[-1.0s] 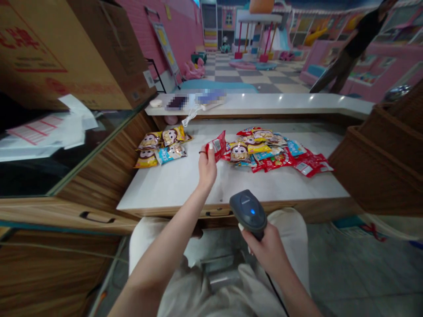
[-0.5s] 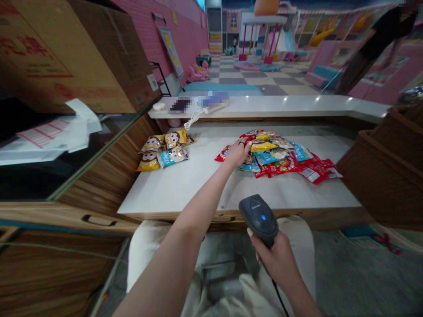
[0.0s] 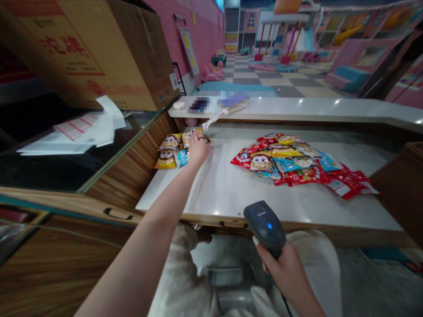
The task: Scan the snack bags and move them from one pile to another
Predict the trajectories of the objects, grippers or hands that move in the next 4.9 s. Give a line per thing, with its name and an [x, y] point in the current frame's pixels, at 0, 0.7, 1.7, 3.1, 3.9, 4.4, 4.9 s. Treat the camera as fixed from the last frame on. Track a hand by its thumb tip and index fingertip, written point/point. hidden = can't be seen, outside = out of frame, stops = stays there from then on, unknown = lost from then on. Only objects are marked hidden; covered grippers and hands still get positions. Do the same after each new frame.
gray handheld barcode scanner: [265, 227] [261, 231] [239, 231] [279, 251] [262, 246] [257, 243] [252, 234]
yellow cartoon snack bag: [190, 137] [188, 134] [223, 187] [290, 202] stops
blue cartoon snack bag: [183, 158] [183, 158] [183, 158] [183, 158] [193, 165] [213, 178] [223, 188]
left hand: [208, 146]/[201, 132] [195, 140]/[193, 134] [213, 174]/[223, 173] [286, 208]/[292, 193] [204, 169]/[192, 157] [205, 173]/[209, 172] [207, 179]/[213, 180]
right hand: [255, 241]/[256, 250] [251, 246]/[253, 254] [235, 248]/[232, 243] [269, 267]/[272, 283] [253, 264]/[260, 281] [250, 261]/[249, 264] [244, 251]/[249, 262]

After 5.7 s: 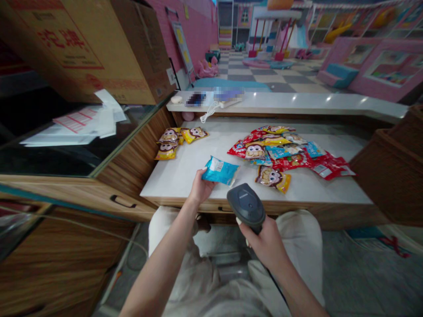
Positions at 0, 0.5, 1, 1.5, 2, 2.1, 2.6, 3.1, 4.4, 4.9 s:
gray handheld barcode scanner: [247, 207] [276, 216] [269, 214] [257, 213] [254, 218] [252, 219] [250, 213] [249, 208] [271, 209] [257, 212]
blue cartoon snack bag: [221, 172] [275, 160] [273, 164] stops
yellow cartoon snack bag: [194, 135] [194, 135] [194, 135] [197, 133] [212, 164] [213, 169] [218, 167] [223, 173] [255, 137] [246, 141]
left hand: [207, 167]/[212, 166] [275, 175]/[274, 154] [254, 164]/[255, 150] [201, 137]/[197, 132] [211, 175]/[211, 163] [211, 179]/[213, 169] [211, 165]/[213, 166] [222, 176]/[221, 171] [259, 142]/[258, 131] [200, 146]/[193, 132]
right hand: [240, 221]/[240, 223] [265, 229]/[272, 248] [260, 225]/[266, 244] [248, 222]/[250, 235] [245, 231]/[251, 244] [243, 233]/[248, 246] [243, 226]/[245, 232] [242, 221]/[243, 227] [261, 221]/[269, 238] [247, 223]/[251, 239]

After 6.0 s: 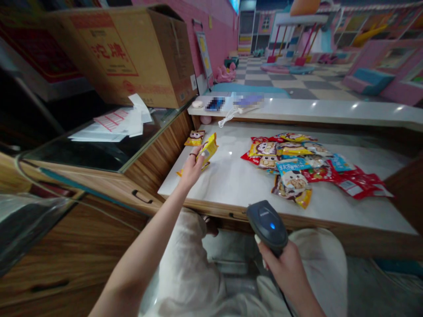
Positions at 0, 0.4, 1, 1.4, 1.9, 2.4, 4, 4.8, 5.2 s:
gray handheld barcode scanner: [267, 227] [262, 223] [250, 217] [256, 221] [278, 226] [278, 227] [264, 215] [277, 222] [278, 223]
yellow cartoon snack bag: [209, 148] [233, 174] [233, 178] [233, 174] [280, 134] [273, 144] stops
yellow cartoon snack bag: [184, 171] [184, 171] [184, 171] [184, 171] [184, 171] [184, 171] [235, 178] [253, 175] [259, 182]
left hand: [204, 155]/[204, 148] [224, 174]/[227, 174] [227, 178]/[227, 180] [223, 174]/[227, 176] [277, 145]/[275, 132] [260, 163]/[258, 147] [230, 177]/[233, 176] [255, 184]/[256, 170] [253, 185]/[256, 169]
right hand: [256, 239]/[261, 257] [254, 236]/[257, 247] [244, 232]/[244, 239] [250, 236]/[250, 242] [268, 239]/[270, 250] [267, 238]/[267, 247] [255, 228]/[257, 237] [267, 233]/[265, 240] [268, 233]/[269, 247]

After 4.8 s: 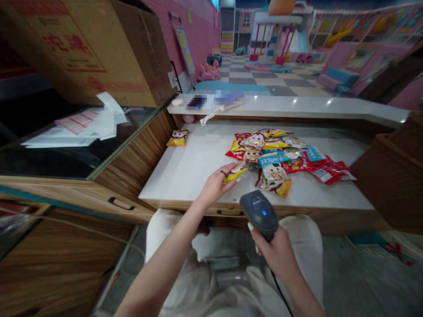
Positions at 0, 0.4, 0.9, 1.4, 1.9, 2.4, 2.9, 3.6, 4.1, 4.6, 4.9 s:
gray handheld barcode scanner: [259, 214] [260, 215] [249, 220] [246, 227] [249, 219] [251, 219] [251, 220] [244, 216] [244, 215] [254, 222] [266, 224]
yellow cartoon snack bag: [236, 172] [243, 179] stops
yellow cartoon snack bag: [177, 138] [177, 138] [178, 137] [199, 169] [210, 194] [213, 181] [207, 185] [212, 190] [213, 189] [225, 170] [253, 166]
left hand: [238, 180]/[238, 166] [237, 181]/[238, 165] [187, 145]/[178, 135] [198, 180]/[198, 168] [209, 168]/[211, 173] [208, 171]/[205, 162] [212, 185]/[206, 178] [217, 185]/[213, 184] [213, 184]/[212, 185] [224, 177]/[223, 168] [251, 174]/[257, 167]
right hand: [250, 226]/[249, 232] [251, 226]/[253, 239] [240, 230]/[245, 244] [237, 240]/[235, 240] [241, 234]/[242, 240] [242, 233]/[243, 238] [243, 233]/[243, 237] [237, 230]/[240, 237] [238, 230]/[239, 236] [246, 236]/[246, 242] [256, 238]/[257, 246]

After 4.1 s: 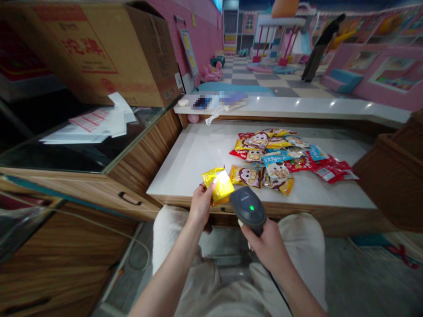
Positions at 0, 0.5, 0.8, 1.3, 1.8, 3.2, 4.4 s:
gray handheld barcode scanner: [248, 210] [258, 217] [270, 218] [264, 227] [268, 232] [275, 232] hidden
yellow cartoon snack bag: [219, 184] [230, 167] [257, 163] [256, 163] [256, 163] [226, 181] [217, 198]
left hand: [219, 180]/[217, 181] [229, 174]/[228, 166] [254, 171]/[261, 164] [233, 205]/[229, 215] [229, 188]/[221, 175] [217, 174]/[221, 172] [218, 194]/[216, 193]
right hand: [242, 223]/[244, 229] [250, 230]/[250, 235] [260, 231]/[260, 239] [256, 237]/[260, 247] [260, 243]/[262, 249] [261, 245]/[258, 245] unknown

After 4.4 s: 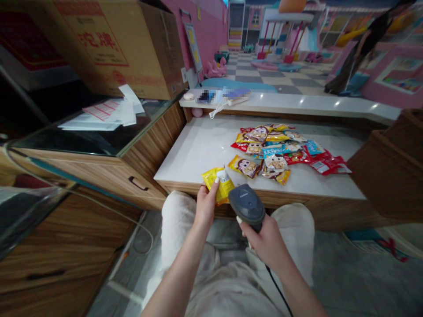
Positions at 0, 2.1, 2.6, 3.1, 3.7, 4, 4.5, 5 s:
gray handheld barcode scanner: hidden hidden [258, 199] [262, 202] [279, 207] [280, 207] [279, 205] [262, 198]
blue cartoon snack bag: [275, 158] [275, 158] [275, 158] [275, 158] [275, 158] [274, 155] [258, 158] [241, 171]
yellow cartoon snack bag: [245, 166] [234, 175] [230, 172] [185, 143] stops
yellow cartoon snack bag: [218, 183] [188, 151] stops
left hand: [219, 179]/[217, 180] [225, 168]/[233, 167] [220, 164]/[228, 165] [200, 143]/[191, 134] [280, 173]/[285, 155] [277, 167]/[283, 156] [254, 157]/[256, 154] [232, 167]/[234, 167]

